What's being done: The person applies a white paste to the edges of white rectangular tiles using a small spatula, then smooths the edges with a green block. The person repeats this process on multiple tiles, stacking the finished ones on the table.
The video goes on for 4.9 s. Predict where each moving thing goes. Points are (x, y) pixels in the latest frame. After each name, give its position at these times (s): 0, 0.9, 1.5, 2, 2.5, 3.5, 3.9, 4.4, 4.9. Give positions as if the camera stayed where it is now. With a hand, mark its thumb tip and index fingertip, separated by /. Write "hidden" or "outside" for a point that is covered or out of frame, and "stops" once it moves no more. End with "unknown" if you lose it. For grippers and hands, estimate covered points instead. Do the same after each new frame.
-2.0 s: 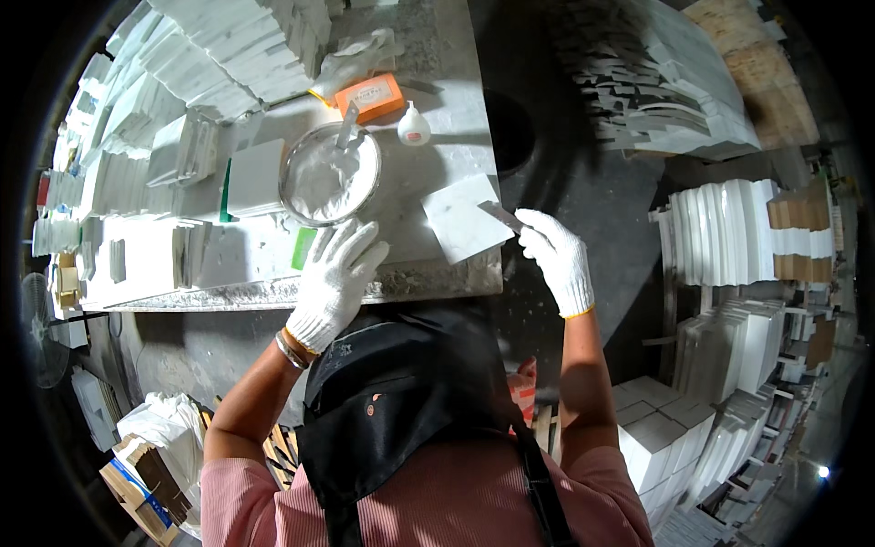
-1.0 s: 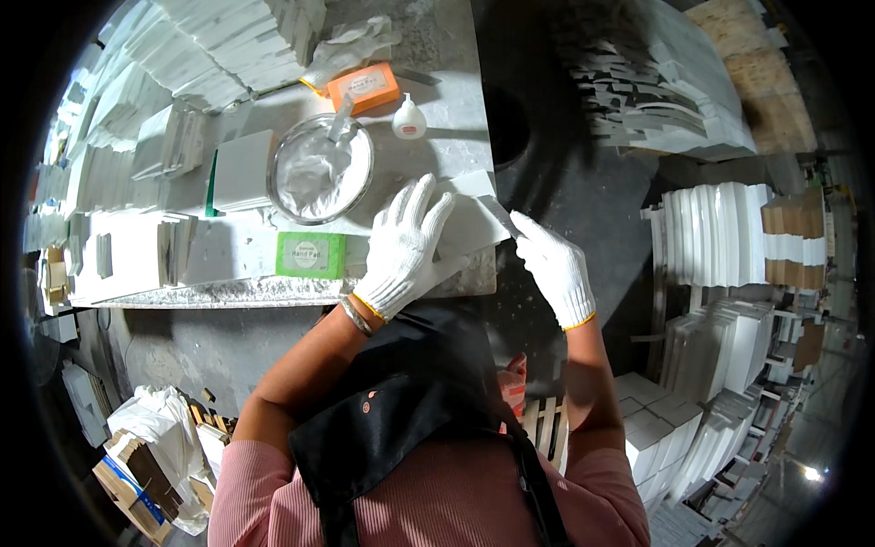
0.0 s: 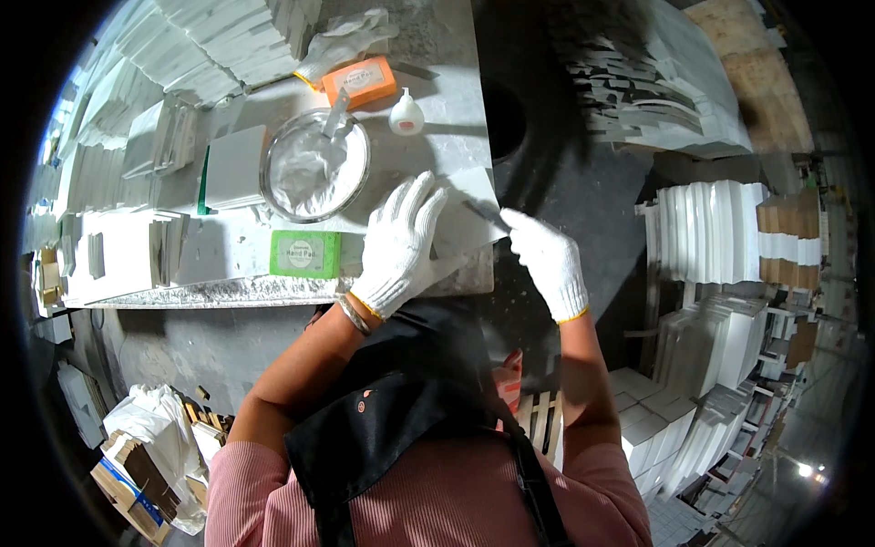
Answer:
white square marble tile: (461, 213) (441, 214) (442, 214) (440, 214) (445, 227) (458, 211) stops
small flat metal spatula blade: (488, 215) (486, 218) (483, 221) (476, 213) (523, 215) (467, 210) (469, 211) (447, 202) (488, 190)
left hand: (454, 254)/(441, 189) (437, 256)/(429, 195) (441, 259)/(433, 198) (440, 259)/(434, 197) (440, 267)/(442, 209) (447, 217)/(455, 196) (446, 219)/(454, 198) (455, 217)/(447, 194) (453, 221)/(450, 198)
right hand: (519, 238)/(509, 213) (503, 242)/(505, 220) (498, 250)/(498, 227) (490, 242)/(489, 224) (526, 240)/(520, 238) (513, 201)/(495, 187) (515, 208)/(499, 192) (484, 229)/(475, 201) (518, 221)/(514, 194)

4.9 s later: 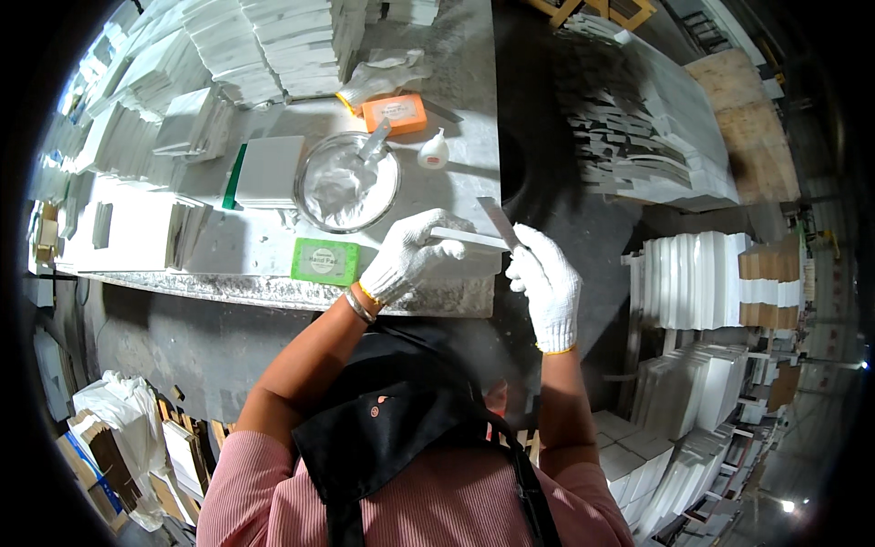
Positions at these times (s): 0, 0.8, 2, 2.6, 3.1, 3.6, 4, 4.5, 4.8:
small flat metal spatula blade: (499, 223) (556, 269) (381, 202) stops
green sanding block: (325, 261) (325, 261) (325, 261) (325, 261) (319, 273) (505, 329) (510, 300) (517, 325) (513, 349)
left hand: (464, 248)/(462, 229) (453, 292)/(479, 252) (443, 326)/(435, 313) (361, 305)/(354, 283) (333, 315)/(289, 243) (476, 370)/(507, 294) (510, 341)/(502, 274) (514, 362)/(515, 306) (505, 364)/(521, 321)
right hand: (521, 253)/(519, 229) (554, 288)/(547, 288) (415, 219)/(406, 207) (441, 247)/(445, 235) (427, 308)/(426, 294) (541, 320)/(508, 287) (509, 310)/(531, 274) (522, 336)/(534, 304) (572, 344)/(541, 312)

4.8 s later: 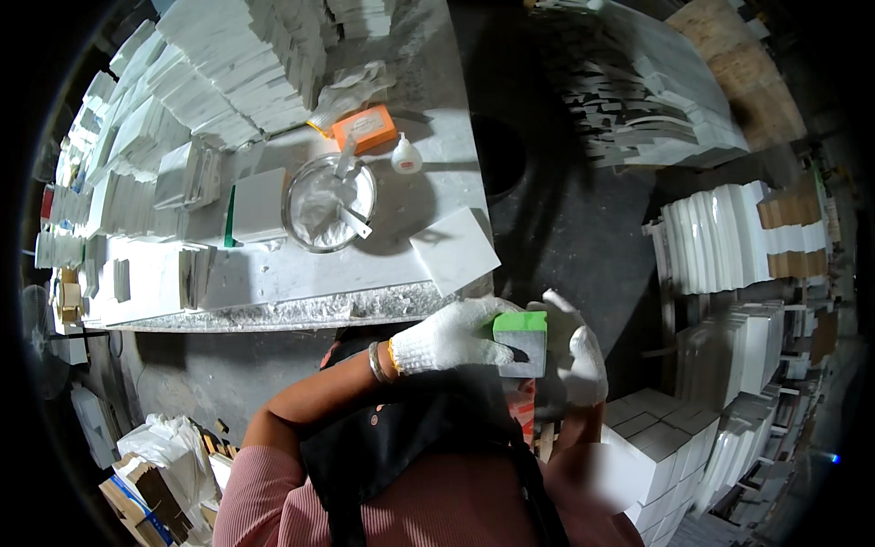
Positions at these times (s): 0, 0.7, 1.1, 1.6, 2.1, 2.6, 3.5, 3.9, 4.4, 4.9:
white square marble tile: (455, 252) (464, 254) (472, 247) (470, 247) (475, 246) (468, 248) (471, 265) stops
green sanding block: (520, 342) (544, 304) (537, 270) (521, 261) (519, 242) (520, 267) (525, 249) (525, 253) (518, 269) (521, 250)
left hand: (510, 359)/(523, 312) (459, 287)/(460, 238) (466, 286)/(471, 232) (469, 287)/(471, 235) (468, 286)/(472, 235) (465, 288)/(468, 238) (470, 294)/(477, 230) (471, 291)/(478, 234) (461, 283)/(474, 232) (469, 295)/(473, 229)
right hand: (579, 329)/(547, 300) (559, 304)/(550, 275) (541, 271)/(546, 239) (514, 264)/(530, 228) (516, 240)/(526, 213) (513, 273)/(528, 232) (522, 246)/(534, 229) (524, 247)/(534, 232) (508, 268)/(539, 241) (521, 242)/(531, 225)

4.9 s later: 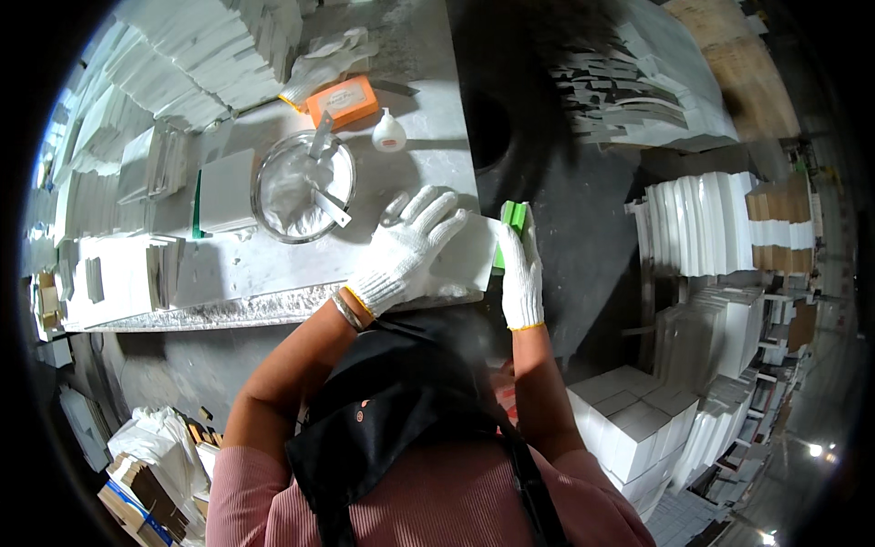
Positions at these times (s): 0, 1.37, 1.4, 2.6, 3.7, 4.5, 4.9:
white square marble tile: (458, 250) (423, 224) (420, 226) (428, 313) (452, 319) (440, 287) (445, 287)
green sanding block: (510, 234) (507, 217) (502, 216) (417, 205) stops
left hand: (455, 282)/(460, 212) (410, 243)/(408, 212) (402, 243)/(400, 214) (388, 285)/(410, 275) (368, 265)/(426, 276) (418, 293)/(431, 263) (428, 298)/(438, 259)
right hand: (511, 228)/(521, 208) (514, 210)/(519, 184) (508, 207)/(514, 180) (438, 314)/(456, 254) (486, 332)/(478, 310) (522, 292)/(551, 250) (499, 297)/(483, 274)

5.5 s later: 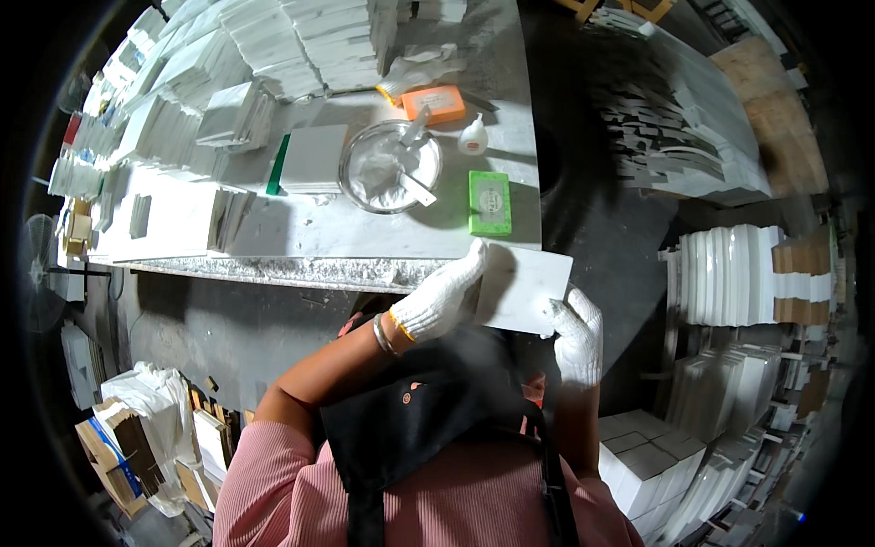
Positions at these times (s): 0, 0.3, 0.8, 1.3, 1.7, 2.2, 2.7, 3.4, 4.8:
white square marble tile: (521, 290) (538, 280) (562, 272) (553, 270) (514, 272) (501, 280) (450, 282) (311, 270) (138, 126)
left hand: (479, 251)/(511, 261) (494, 262)/(517, 267) (497, 292)/(522, 289) (507, 301)/(523, 295) (474, 275)/(487, 262) (456, 281)/(470, 265) (403, 282)/(418, 273) (292, 299)/(299, 263) (121, 159)/(113, 162)
right hand: (546, 302)/(540, 283) (563, 300)/(558, 282) (586, 294)/(580, 280) (572, 296)/(571, 280) (514, 312)/(510, 298) (513, 322)/(502, 312) (491, 295)/(488, 291) (419, 273)/(407, 265) (425, 279)/(420, 268)

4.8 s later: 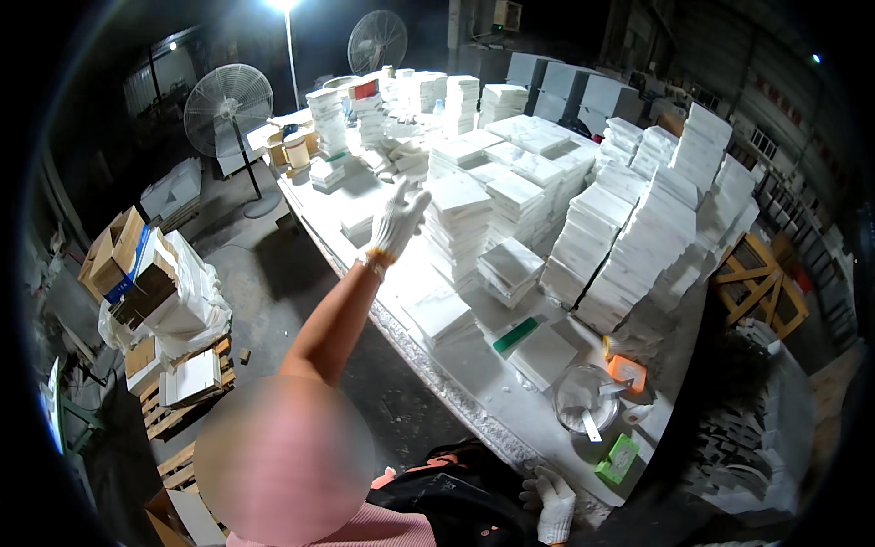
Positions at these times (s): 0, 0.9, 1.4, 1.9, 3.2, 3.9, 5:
white square marble tile: (544, 353) (548, 353) (545, 352) (543, 359) (564, 510) (556, 508) (565, 479)
left hand: (431, 195)/(412, 181) (547, 382)/(541, 333) (542, 382)/(535, 321) (539, 377)/(518, 313) (550, 501)/(559, 500) (548, 499)/(552, 499) (546, 472)/(555, 467)
right hand: (540, 479)/(538, 469) (536, 483)/(531, 474) (539, 485)/(534, 475) (550, 479)/(543, 470) (574, 527)/(573, 513) (607, 503)/(590, 493) (579, 504)/(567, 498)

